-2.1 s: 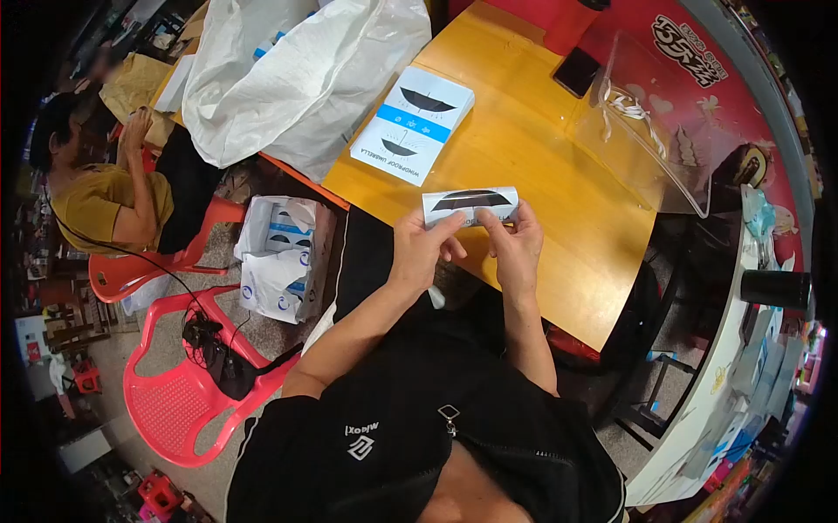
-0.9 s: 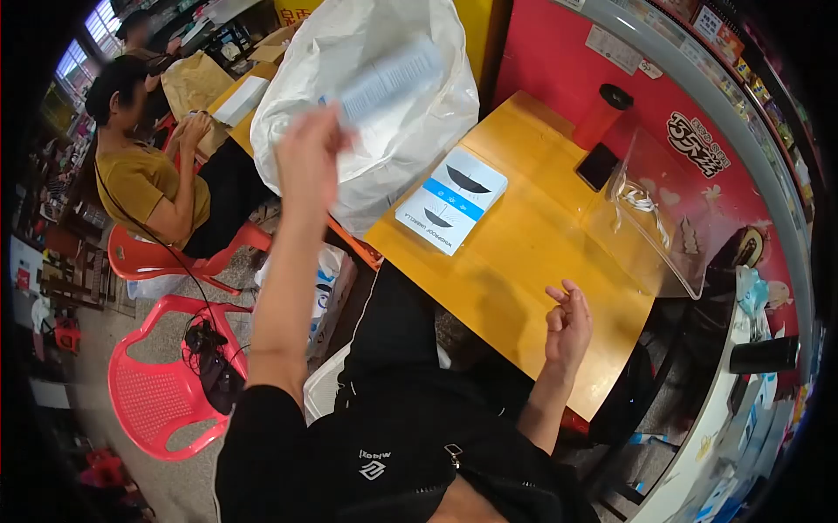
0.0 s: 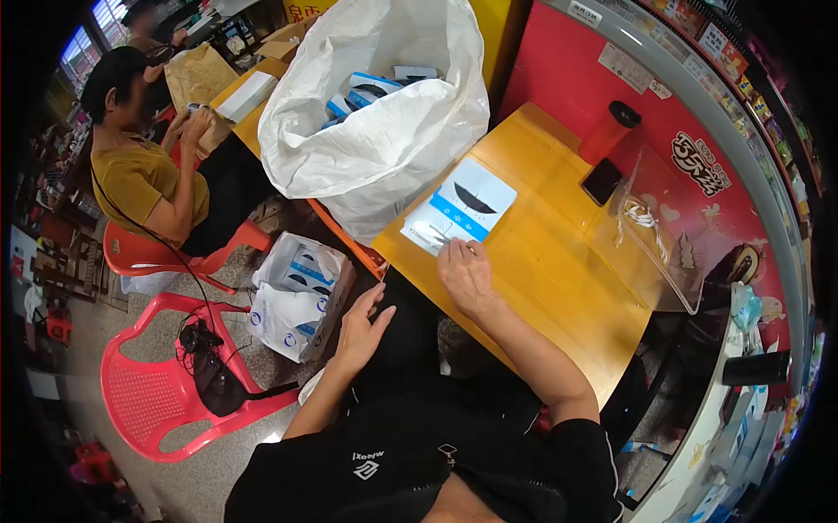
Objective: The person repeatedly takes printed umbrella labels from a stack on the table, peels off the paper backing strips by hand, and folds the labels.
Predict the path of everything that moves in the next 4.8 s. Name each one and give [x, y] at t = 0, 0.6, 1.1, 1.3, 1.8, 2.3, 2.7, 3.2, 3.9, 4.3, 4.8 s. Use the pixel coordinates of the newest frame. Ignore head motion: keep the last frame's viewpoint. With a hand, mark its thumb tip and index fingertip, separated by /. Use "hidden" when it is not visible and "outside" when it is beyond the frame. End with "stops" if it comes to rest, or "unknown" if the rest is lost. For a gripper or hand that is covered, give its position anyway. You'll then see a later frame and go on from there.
printed umbrella label: [458, 213] [496, 245] [511, 304] [506, 299] [506, 297] [517, 291] [512, 293] [508, 294] [501, 299] stops
left hand: [392, 311]/[383, 286] [459, 270]/[475, 256] [469, 294]/[475, 279] [470, 300]/[478, 283] [475, 305]/[499, 295] [472, 297]/[483, 296] [487, 310]/[494, 306] [490, 315]/[495, 303] [484, 311]/[489, 302] [483, 308]/[489, 303] [475, 304]/[485, 300]
right hand: [450, 263]/[453, 253] [556, 286]/[541, 291] [567, 331]/[569, 322] [560, 327]/[561, 321] [538, 298]/[536, 296] [557, 298]/[558, 294] [547, 302]/[549, 299] [540, 298]/[542, 300] [533, 303]/[535, 303] [535, 300]/[536, 301] [532, 296]/[533, 296]

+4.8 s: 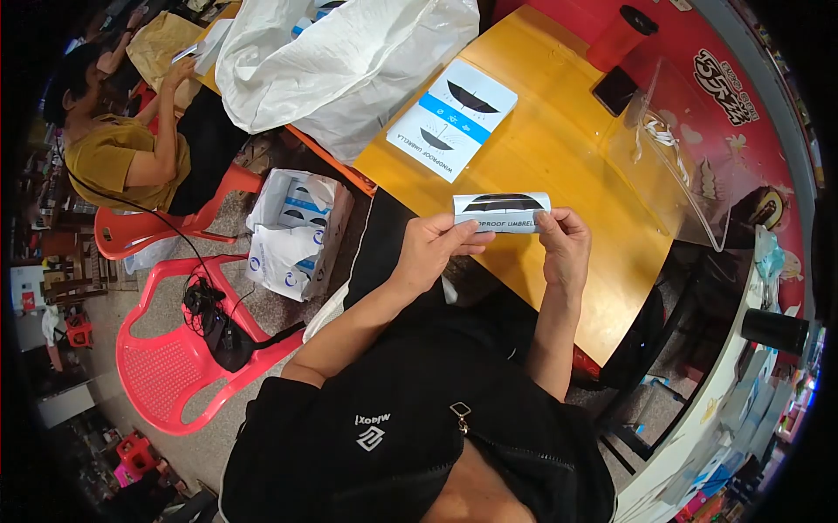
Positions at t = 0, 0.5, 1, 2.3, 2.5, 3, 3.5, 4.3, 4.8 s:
printed umbrella label: [501, 213] [490, 193] [497, 205] [494, 220] [495, 220] [492, 225] [493, 230] [492, 231] [483, 224]
left hand: [472, 225]/[484, 220] [464, 210]/[473, 207] [469, 230]/[473, 219] [449, 246]/[461, 238] [451, 244]/[461, 240] [446, 248]/[454, 247] [448, 251]/[455, 249] [443, 250]/[452, 248] [437, 245]/[444, 245]
right hand: [541, 214]/[542, 214] [538, 220]/[552, 199] [538, 231]/[544, 225] [528, 231]/[525, 224] [533, 231]/[529, 227] [525, 241]/[519, 235] [522, 241]/[517, 230] [523, 245]/[516, 243] [525, 240]/[521, 237]

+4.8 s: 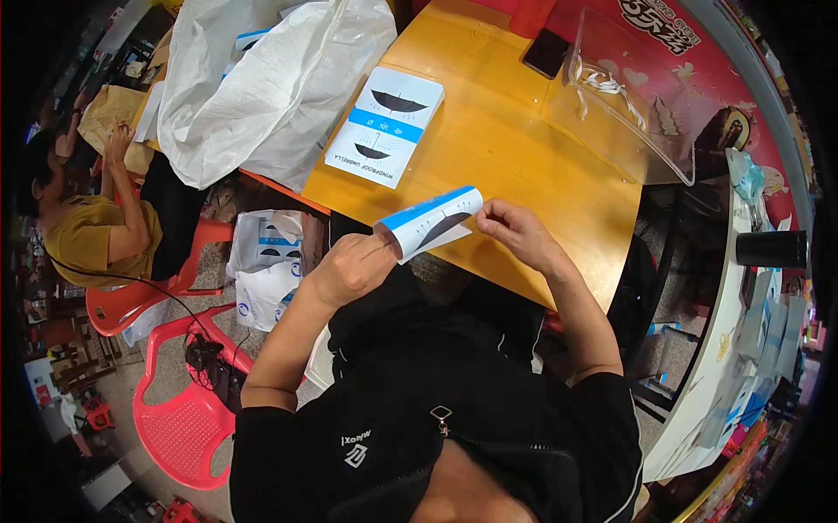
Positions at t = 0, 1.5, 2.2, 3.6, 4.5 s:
printed umbrella label: [429, 221] [432, 220] [444, 219] [428, 201] [433, 205]
white paper backing strip: hidden [460, 242] [466, 269] hidden hidden
left hand: [389, 253]/[393, 252] [392, 249]/[398, 245] [404, 243]/[405, 241] [392, 210]/[409, 203] [435, 219]/[433, 208]
right hand: [477, 226]/[474, 224] [490, 242]/[489, 244] [488, 274]/[491, 268] [482, 198]/[485, 202] [453, 209]/[458, 202]

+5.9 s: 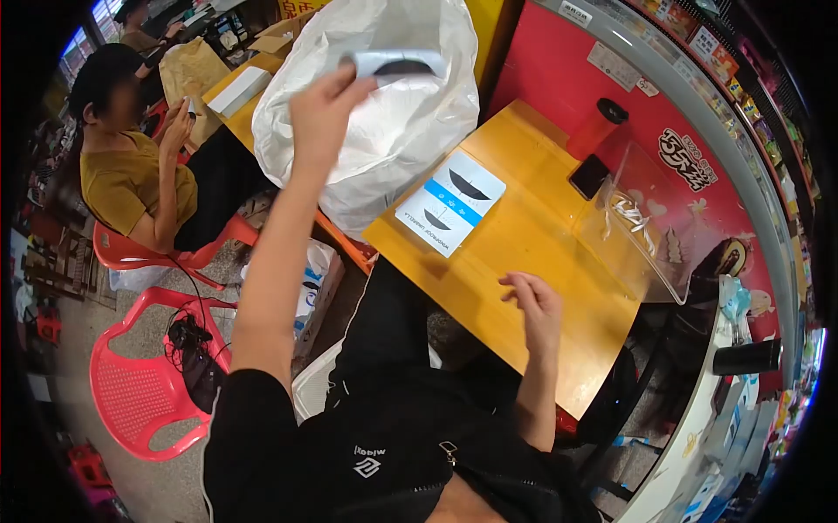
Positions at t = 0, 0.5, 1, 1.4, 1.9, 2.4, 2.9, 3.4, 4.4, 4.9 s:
printed umbrella label: [452, 201] [451, 203] [459, 220] [459, 305] [403, 351] [362, 312] [379, 307] [413, 326] [438, 348] [483, 341]
left hand: [372, 92]/[367, 80] [372, 258]/[362, 221] [434, 339]/[441, 329] [428, 307]/[442, 291] [394, 341]/[409, 322] [339, 305]/[360, 293] [360, 286]/[390, 281] [398, 304]/[424, 300] [439, 344]/[459, 333] [499, 329]/[513, 324]
right hand: [514, 280]/[507, 275] [437, 246]/[443, 224] [450, 257]/[449, 254] [497, 352]/[481, 354] [444, 408]/[452, 395] [519, 332]/[533, 325] [521, 336]/[524, 333] [527, 337]/[527, 334] [518, 346]/[520, 346] [606, 429]/[606, 426]

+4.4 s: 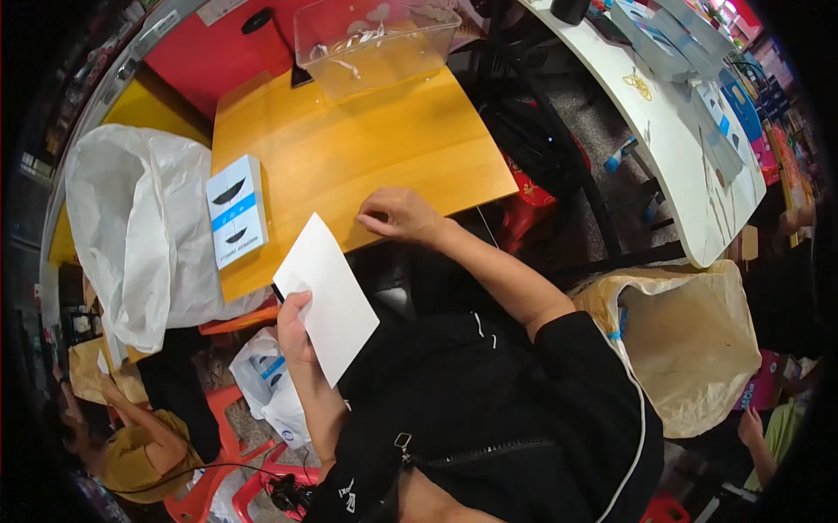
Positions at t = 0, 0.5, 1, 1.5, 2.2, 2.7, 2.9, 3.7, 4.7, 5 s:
printed umbrella label: [326, 297] [342, 245] [364, 223] [339, 202] [285, 189] [307, 192] [311, 198] [310, 190] [302, 203] [303, 203]
left hand: [304, 297]/[317, 271] [321, 232]/[336, 213] [338, 208]/[359, 193] [307, 196]/[325, 190] [276, 205]/[273, 183] [298, 220]/[299, 208] [294, 225]/[294, 209] [309, 218]/[324, 208] [295, 221]/[303, 211] [289, 224]/[299, 213]
right hand: [363, 219]/[370, 216] [543, 166]/[538, 164] [548, 190]/[555, 203] [543, 194]/[542, 190] [341, 158]/[336, 154] [334, 165]/[333, 167] [333, 162]/[333, 163] [329, 151]/[332, 150] [322, 167]/[326, 169] [324, 167]/[328, 169]

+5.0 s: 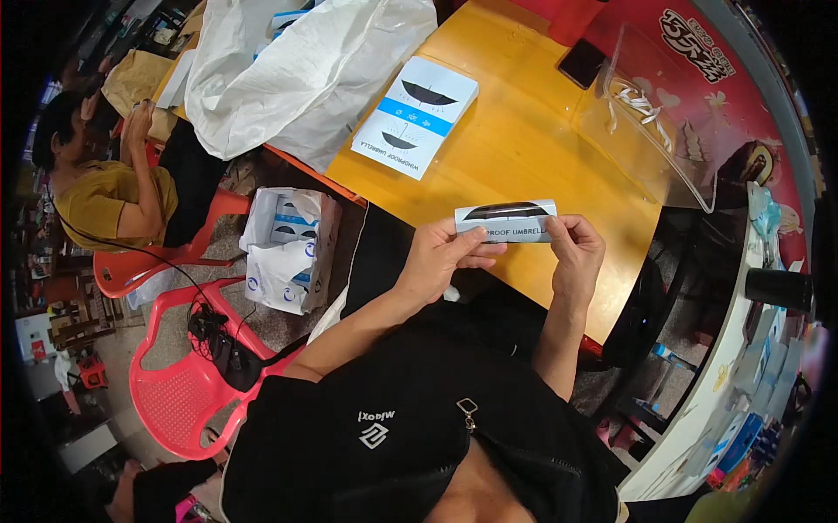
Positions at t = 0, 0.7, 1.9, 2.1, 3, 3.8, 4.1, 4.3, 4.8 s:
printed umbrella label: [505, 222] [497, 208] [490, 205] [491, 209] [488, 227] [474, 209] [473, 195] [471, 187] [481, 191]
white paper backing strip: hidden hidden hidden hidden hidden [483, 249] [472, 304] hidden hidden
left hand: [480, 229]/[493, 224] [475, 232]/[483, 215] [456, 237]/[464, 222] [452, 239]/[462, 224] [440, 250]/[449, 242] [435, 233]/[439, 231] [437, 219]/[447, 212] [441, 203]/[454, 191] [441, 193]/[459, 185]
right hand: [550, 219]/[549, 221] [544, 231]/[550, 223] [540, 222]/[546, 214] [555, 216]/[556, 213] [531, 237]/[528, 233] [507, 270]/[512, 265] [536, 309]/[539, 300] [696, 155]/[687, 147] [538, 208]/[551, 202]

